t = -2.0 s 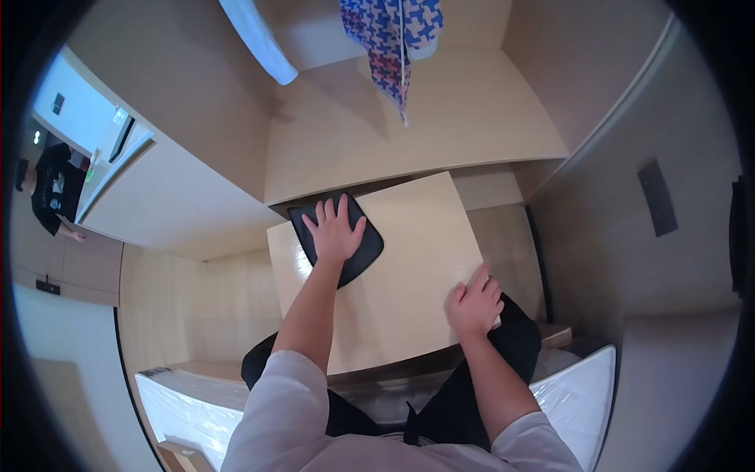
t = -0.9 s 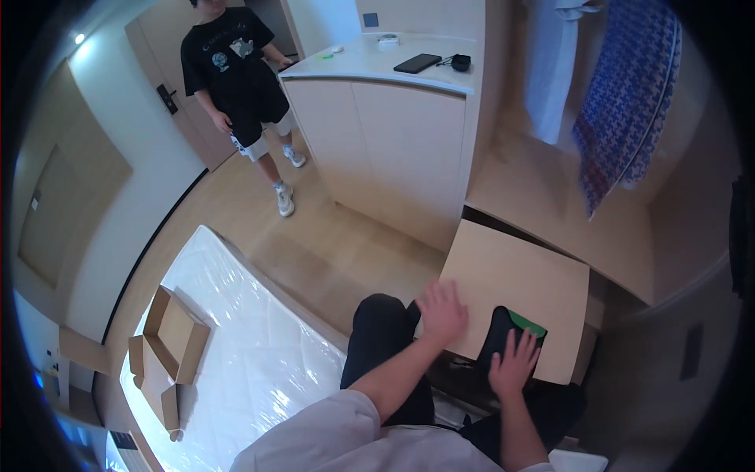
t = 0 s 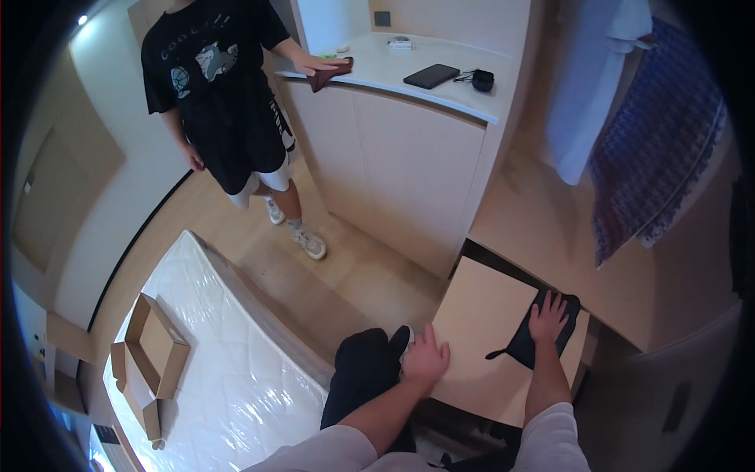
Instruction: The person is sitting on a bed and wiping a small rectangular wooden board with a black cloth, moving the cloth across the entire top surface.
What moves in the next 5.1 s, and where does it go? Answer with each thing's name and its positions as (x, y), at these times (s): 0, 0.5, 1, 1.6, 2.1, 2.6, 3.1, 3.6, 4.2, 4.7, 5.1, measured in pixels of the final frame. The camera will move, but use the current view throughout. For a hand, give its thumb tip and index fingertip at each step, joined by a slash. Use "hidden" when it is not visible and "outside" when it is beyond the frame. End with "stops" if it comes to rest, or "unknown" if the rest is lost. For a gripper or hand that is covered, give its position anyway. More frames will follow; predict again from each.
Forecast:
black cloth with green underside: (544, 328) (508, 407) (542, 380) (564, 335) (505, 401) (548, 380) (560, 342) (538, 404) (532, 366) (538, 318) (500, 366)
left hand: (447, 346)/(426, 324) (436, 338)/(416, 317) (433, 340)/(414, 320) (436, 345)/(418, 325) (435, 338)/(419, 319) (435, 340)/(419, 322) (437, 343)/(418, 325) (438, 339)/(421, 329) (442, 343)/(423, 329) stops
right hand: (535, 306)/(551, 291) (482, 403)/(502, 391) (537, 357)/(554, 348) (562, 313)/(578, 305) (474, 403)/(499, 386) (552, 359)/(570, 346) (576, 317)/(591, 312) (547, 393)/(566, 388) (523, 355)/(543, 336) (532, 296)/(543, 289) (479, 359)/(496, 346)

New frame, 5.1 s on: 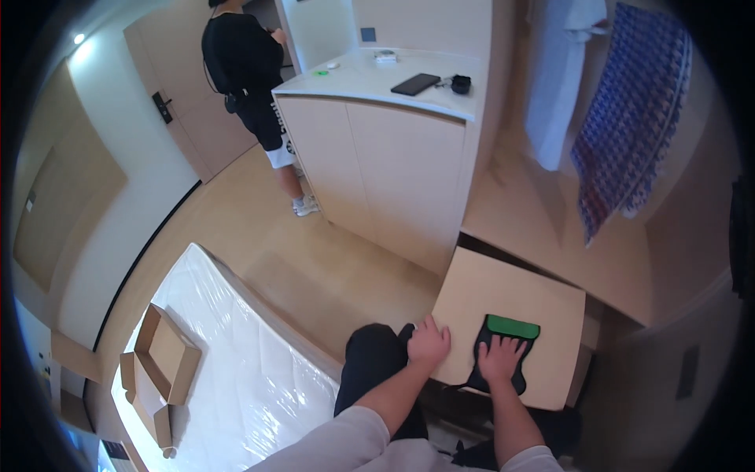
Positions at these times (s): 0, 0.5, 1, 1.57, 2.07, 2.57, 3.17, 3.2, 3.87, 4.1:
black cloth with green underside: (503, 352) (488, 380) (489, 303) (482, 314) (476, 363) (458, 322) (459, 285) (460, 285) (439, 352) (450, 323)
left hand: (446, 330)/(430, 325) (441, 331)/(425, 319) (439, 336)/(421, 323) (447, 331)/(428, 327) (464, 355)/(457, 331) (480, 315)/(474, 289) (470, 271)/(458, 252) (472, 276)/(462, 252) (463, 359)/(457, 329) (467, 315)/(461, 286)
right hand: (481, 346)/(497, 333) (464, 378)/(479, 364) (472, 285)/(483, 271) (462, 311)/(477, 290) (467, 378)/(476, 360) (557, 377)/(572, 373) stops

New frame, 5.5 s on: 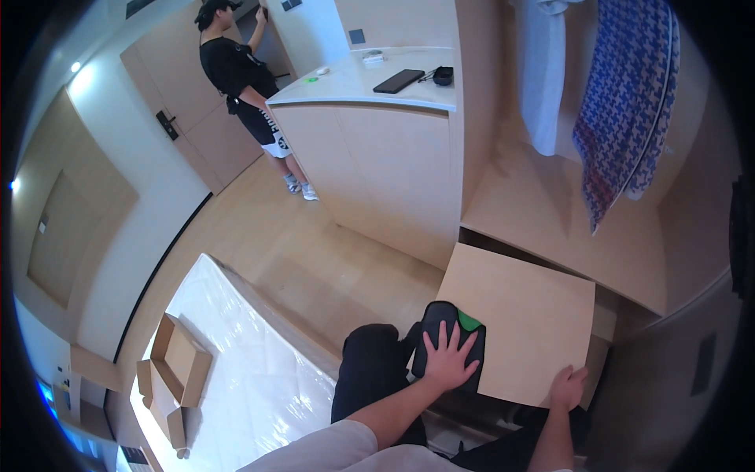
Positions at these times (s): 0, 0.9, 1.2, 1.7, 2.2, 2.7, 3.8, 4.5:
black cloth with green underside: (449, 346) (462, 277) (458, 323) (451, 336) (450, 273) (459, 295) (455, 275) (484, 357)
left hand: (476, 362)/(475, 332) (483, 262)/(476, 238) (480, 333)/(479, 302) (475, 335)/(474, 304) (469, 243)/(455, 241) (476, 304)/(473, 275) (473, 251)/(460, 244) (501, 382)/(509, 353)
right hand: (571, 369)/(583, 370) (562, 373)/(572, 378) (567, 366)/(576, 373) (567, 367)/(577, 373) (558, 375)/(571, 378) (564, 369)/(572, 377) (558, 376)/(570, 381) (568, 367)/(575, 375)

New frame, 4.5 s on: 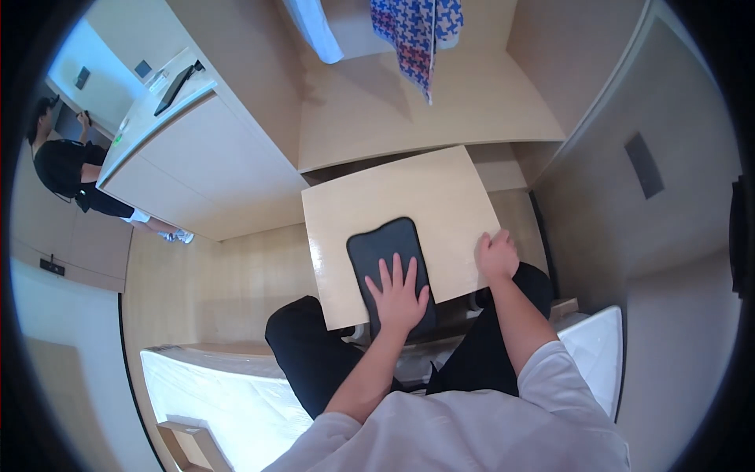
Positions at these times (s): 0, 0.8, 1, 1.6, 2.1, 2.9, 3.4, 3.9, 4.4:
black cloth with green underside: (392, 277) (409, 202) (436, 197) (433, 270) (445, 242) (477, 229) (475, 259) (403, 196) (385, 276)
left hand: (425, 289)/(413, 259) (432, 186)/(416, 162) (462, 195)/(450, 169) (433, 305)/(432, 274) (338, 274)/(310, 261) (340, 268)/(311, 257) (336, 268)/(308, 257) (344, 271)/(313, 259) (343, 263)/(312, 254)
right hand: (486, 235)/(500, 238) (477, 247)/(495, 241) (478, 245)/(492, 244) (471, 243)/(489, 224) (426, 230)/(438, 201) (474, 217)/(488, 191) (453, 266)/(474, 238) (379, 189)/(390, 162) (362, 295)/(364, 262)

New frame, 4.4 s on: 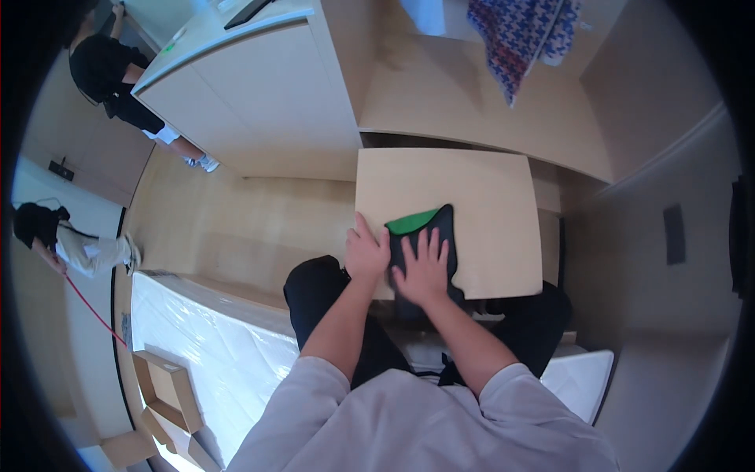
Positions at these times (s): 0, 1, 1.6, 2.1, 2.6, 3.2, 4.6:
black cloth with green underside: (423, 256) (384, 222) (380, 203) (383, 267) (389, 206) (434, 235) (450, 189)
left hand: (385, 231)/(355, 213) (393, 198)/(376, 174) (380, 184)/(366, 161) (407, 286)/(398, 256) (405, 193)/(398, 165) (462, 245)/(456, 212) (384, 237)/(361, 234)
right hand: (395, 268)/(407, 237) (520, 257)/(542, 246) (518, 256)/(540, 248) (522, 249)/(541, 242) (519, 259)/(541, 251) (526, 252)/(546, 245) (430, 191)/(437, 165)

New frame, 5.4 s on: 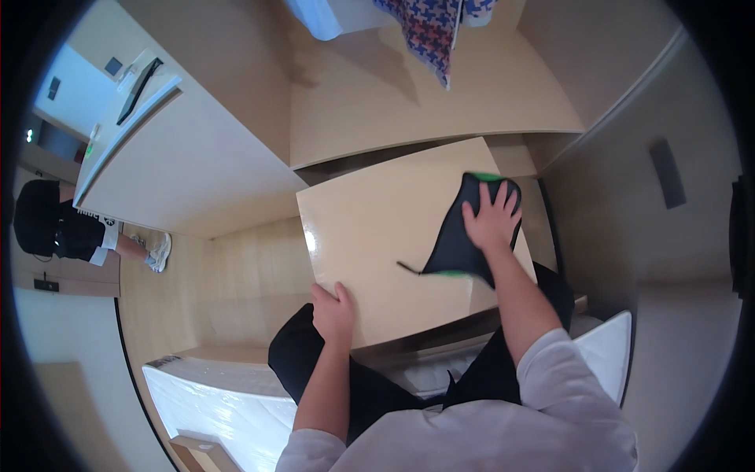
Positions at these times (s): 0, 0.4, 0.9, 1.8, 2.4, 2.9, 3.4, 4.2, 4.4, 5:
black cloth with green underside: (475, 227) (427, 175) (351, 233) (391, 287) (339, 229) (392, 306) (474, 224) (417, 232) (375, 296) (360, 283)
left hand: (340, 285)/(324, 292) (345, 288)/(329, 297) (338, 280)/(326, 287) (307, 280)/(337, 264) (311, 276)/(330, 268) (343, 278)/(328, 265) (335, 284)/(322, 284) (347, 276)/(331, 279) (331, 273)/(317, 269) (387, 264)/(365, 236)
right hand: (466, 205)/(487, 181) (410, 152)/(428, 146) (332, 242)/(327, 211) (369, 299)/(365, 262) (312, 239)/(309, 212) (375, 326)/(375, 294) (475, 200)/(490, 175) (411, 227)/(423, 195) (362, 314)/(355, 282) (506, 241)/(526, 219)

